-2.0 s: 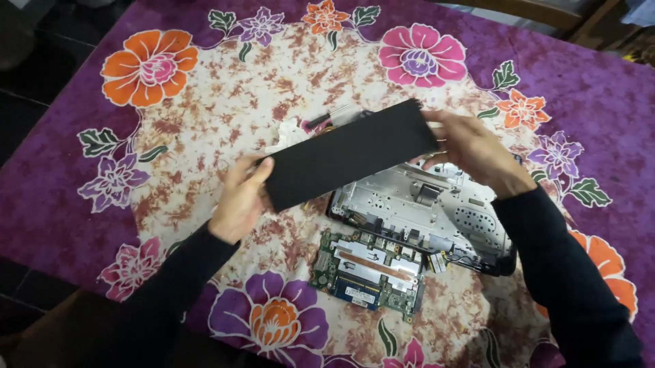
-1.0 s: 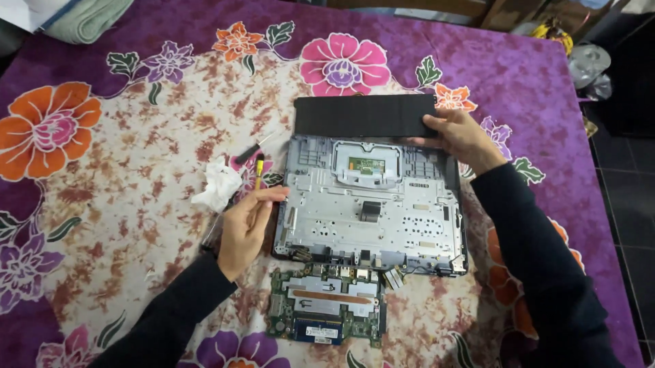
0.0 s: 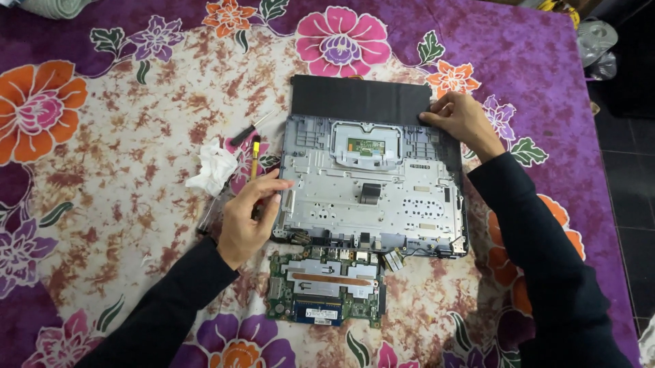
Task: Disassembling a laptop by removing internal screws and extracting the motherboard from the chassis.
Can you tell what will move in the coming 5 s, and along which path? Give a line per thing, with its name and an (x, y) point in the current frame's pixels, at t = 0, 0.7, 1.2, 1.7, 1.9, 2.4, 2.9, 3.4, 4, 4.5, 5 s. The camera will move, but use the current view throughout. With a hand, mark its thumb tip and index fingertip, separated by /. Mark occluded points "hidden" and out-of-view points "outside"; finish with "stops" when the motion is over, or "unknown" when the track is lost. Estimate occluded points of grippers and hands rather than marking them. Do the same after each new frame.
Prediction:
red-handled screwdriver: hidden hidden hidden hidden (268, 186) (263, 185) (362, 161) (387, 140) (369, 143) (364, 138) (359, 140)
left hand: (277, 195)/(287, 186) (279, 193)/(290, 190) (278, 192)/(289, 192) (265, 184)/(276, 185) (247, 187)/(243, 179) (261, 206)/(250, 202) (351, 174)/(351, 162) (348, 171)/(355, 157) (346, 154)/(349, 150) stops
right hand: (420, 117)/(433, 111) (385, 172)/(387, 165) (389, 160)/(388, 157) (388, 167)/(387, 163) (385, 175)/(383, 163) (384, 173)/(384, 164) (362, 177)/(354, 152) (383, 143)/(379, 134) (366, 147)/(364, 139) (359, 145)/(356, 134) (363, 124)/(356, 122)

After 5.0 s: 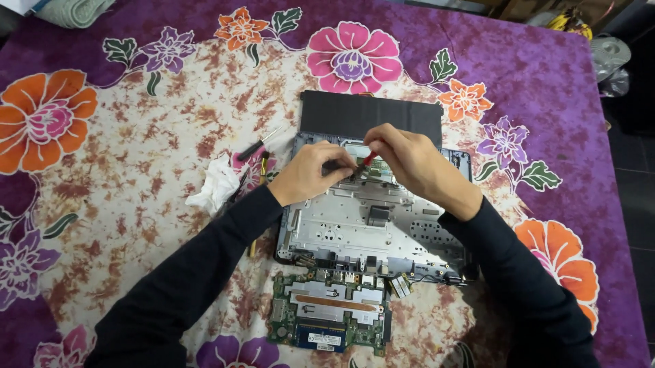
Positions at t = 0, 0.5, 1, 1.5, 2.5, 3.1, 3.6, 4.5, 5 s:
left hand: (352, 172)/(354, 168) (356, 179)/(359, 174) (357, 177)/(360, 171) (360, 170)/(363, 164) (367, 176)/(365, 161) (365, 172)/(366, 165) (364, 172)/(364, 162) (368, 172)/(369, 165) (361, 169)/(363, 160)
right hand: (373, 146)/(366, 142) (366, 155)/(362, 167) (358, 157)/(364, 157) (359, 157)/(363, 167) (366, 162)/(372, 162) (367, 160)/(371, 165) (366, 163)/(368, 165) (371, 160)/(368, 161) (371, 154)/(364, 165)

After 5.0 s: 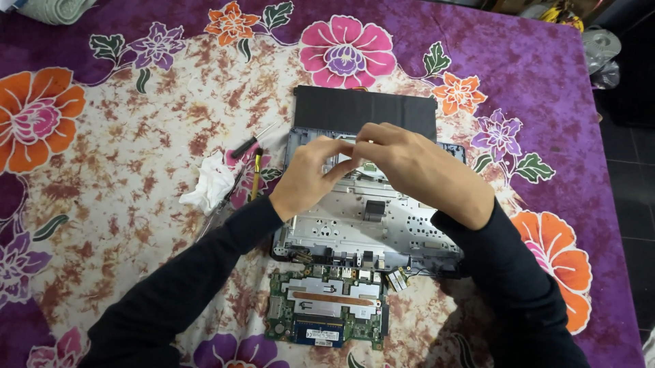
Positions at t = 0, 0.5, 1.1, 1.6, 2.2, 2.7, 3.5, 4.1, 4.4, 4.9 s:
left hand: (356, 164)/(358, 155) (360, 167)/(359, 159) (361, 170)/(358, 159) stops

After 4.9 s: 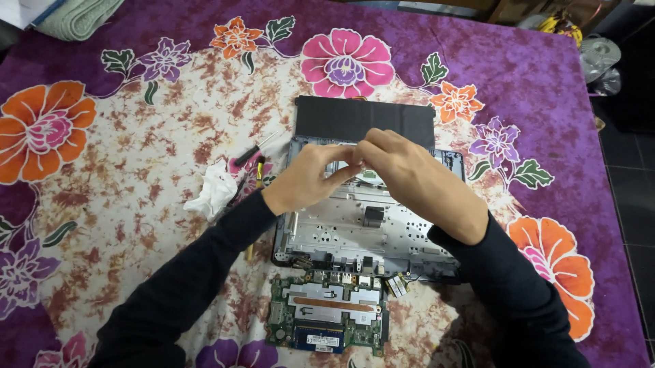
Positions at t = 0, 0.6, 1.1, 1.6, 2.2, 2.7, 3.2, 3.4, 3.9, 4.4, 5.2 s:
left hand: (363, 175)/(364, 170) (361, 173)/(362, 166) (363, 172)/(358, 166) (363, 172)/(359, 164) (362, 173)/(356, 161) (361, 169)/(350, 158) (358, 171)/(352, 156) (357, 171)/(357, 156) stops
right hand: (361, 160)/(365, 168) (353, 164)/(358, 168) (359, 161)/(358, 172) (360, 160)/(360, 165) (354, 161)/(362, 159) (346, 162)/(357, 159) (348, 159)/(355, 158) (355, 162)/(363, 167) (350, 161)/(349, 171) (354, 165)/(353, 172) (353, 162)/(362, 162)

